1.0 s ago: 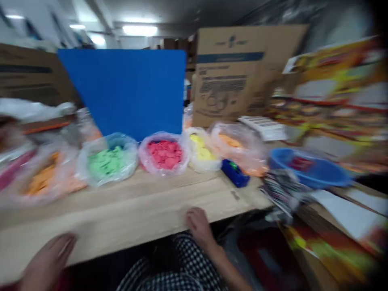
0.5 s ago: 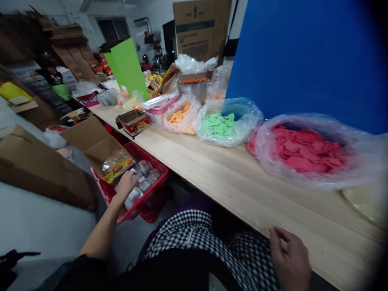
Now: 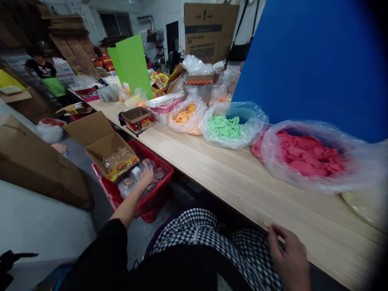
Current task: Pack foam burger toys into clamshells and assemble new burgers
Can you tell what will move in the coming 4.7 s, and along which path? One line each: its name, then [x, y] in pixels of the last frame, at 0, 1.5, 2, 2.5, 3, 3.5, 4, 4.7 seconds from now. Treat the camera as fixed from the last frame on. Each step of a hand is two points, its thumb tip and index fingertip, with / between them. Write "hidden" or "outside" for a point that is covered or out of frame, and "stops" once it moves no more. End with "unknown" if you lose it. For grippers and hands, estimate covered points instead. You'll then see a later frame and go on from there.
clear plastic clamshell: hidden hidden hidden hidden hidden [323, 217] outside outside
clear plastic clamshell: hidden hidden [147, 164] [220, 167] [312, 194] [326, 206] [322, 201] [339, 217]
right hand: [268, 233]/[269, 227] [274, 245]/[271, 238] [265, 239]/[262, 232] [245, 210]/[244, 197] [310, 219]/[312, 206] [374, 249]/[363, 235] outside [349, 248]/[341, 233]

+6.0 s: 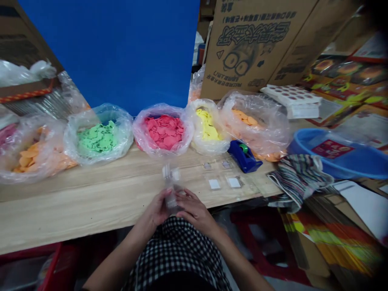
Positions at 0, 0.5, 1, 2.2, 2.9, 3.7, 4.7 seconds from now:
clear plastic clamshell: [172, 188] [176, 187] [189, 177] [192, 180] stops
clear plastic clamshell: hidden hidden hidden hidden [133, 201] [152, 185] [152, 185]
clear plastic clamshell: hidden hidden hidden hidden hidden [120, 203] [129, 191]
clear plastic clamshell: [170, 188] [154, 186] [149, 190] [113, 197] [104, 206] [97, 209] [63, 217]
left hand: [172, 191]/[179, 192] [154, 186]/[160, 183] [147, 191]/[157, 189] [114, 197]/[125, 192] [107, 204]/[118, 201] [99, 206]/[115, 204] [63, 214]/[88, 206]
right hand: [177, 218]/[170, 206] [181, 209]/[176, 204] [174, 214]/[171, 194] [169, 202]/[167, 197] [124, 225]/[120, 219] [108, 240]/[98, 224] [93, 236]/[90, 218]

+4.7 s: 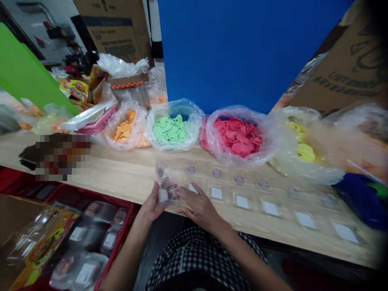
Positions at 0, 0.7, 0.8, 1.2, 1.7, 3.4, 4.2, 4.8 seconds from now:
clear plastic clamshell: [170, 186] [169, 178] stops
clear plastic clamshell: [162, 185] [138, 183] [138, 184] [138, 184] [114, 189] [124, 177] stops
left hand: [156, 181]/[170, 182] [130, 179]/[143, 178] [129, 180]/[144, 179] [128, 183]/[146, 178] [113, 185]/[121, 182] unknown
right hand: [178, 211]/[176, 194] [165, 195]/[168, 197] [160, 196]/[162, 192] [144, 207]/[138, 202] [139, 196]/[142, 196] [150, 213]/[145, 211] [114, 242]/[107, 239] [131, 225]/[119, 222]

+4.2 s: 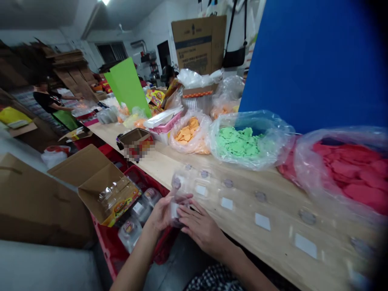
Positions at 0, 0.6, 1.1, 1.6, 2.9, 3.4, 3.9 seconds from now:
clear plastic clamshell: [178, 200] [181, 197] [161, 173] [169, 167] stops
clear plastic clamshell: hidden [186, 201] [218, 187] [211, 190] hidden [159, 160] [159, 160]
left hand: [171, 201]/[182, 188] [173, 189]/[185, 185] [163, 167]/[157, 160] [171, 161]/[166, 154] unknown
right hand: [185, 229]/[178, 222] [202, 222]/[194, 213] [244, 207]/[238, 203] [224, 214]/[217, 204] [226, 218]/[216, 212] [223, 229]/[213, 221] [228, 235]/[218, 227]

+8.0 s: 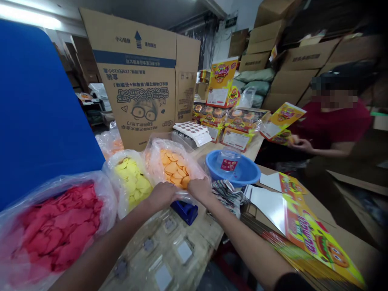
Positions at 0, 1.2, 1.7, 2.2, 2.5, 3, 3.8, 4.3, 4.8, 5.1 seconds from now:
plastic bag of orange foam buns: [175, 167] [170, 166] [161, 162] [176, 167] [172, 165] [176, 165] stops
left hand: [182, 197]/[179, 194] [176, 204]/[176, 191] [160, 171]/[157, 167] unknown

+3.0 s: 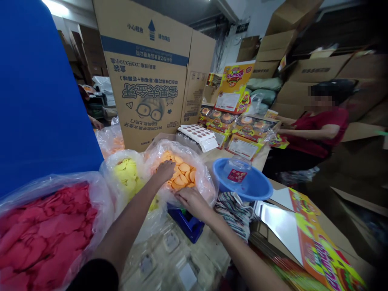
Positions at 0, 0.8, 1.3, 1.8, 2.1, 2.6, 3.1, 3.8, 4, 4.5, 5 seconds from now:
handful of orange foam buns: hidden hidden hidden hidden hidden hidden hidden hidden [168, 178] [158, 153] [174, 167]
left hand: [176, 172]/[177, 166] [181, 178]/[181, 166] [174, 183]/[177, 172] unknown
right hand: [177, 197]/[175, 199] [181, 199]/[177, 198] [182, 200]/[178, 199] [184, 202]/[179, 201] [184, 205]/[179, 204] [184, 206]/[179, 205] [181, 208]/[177, 200] [178, 210]/[175, 201] [181, 210]/[176, 200] [181, 208]/[178, 200] [184, 173]/[185, 170]

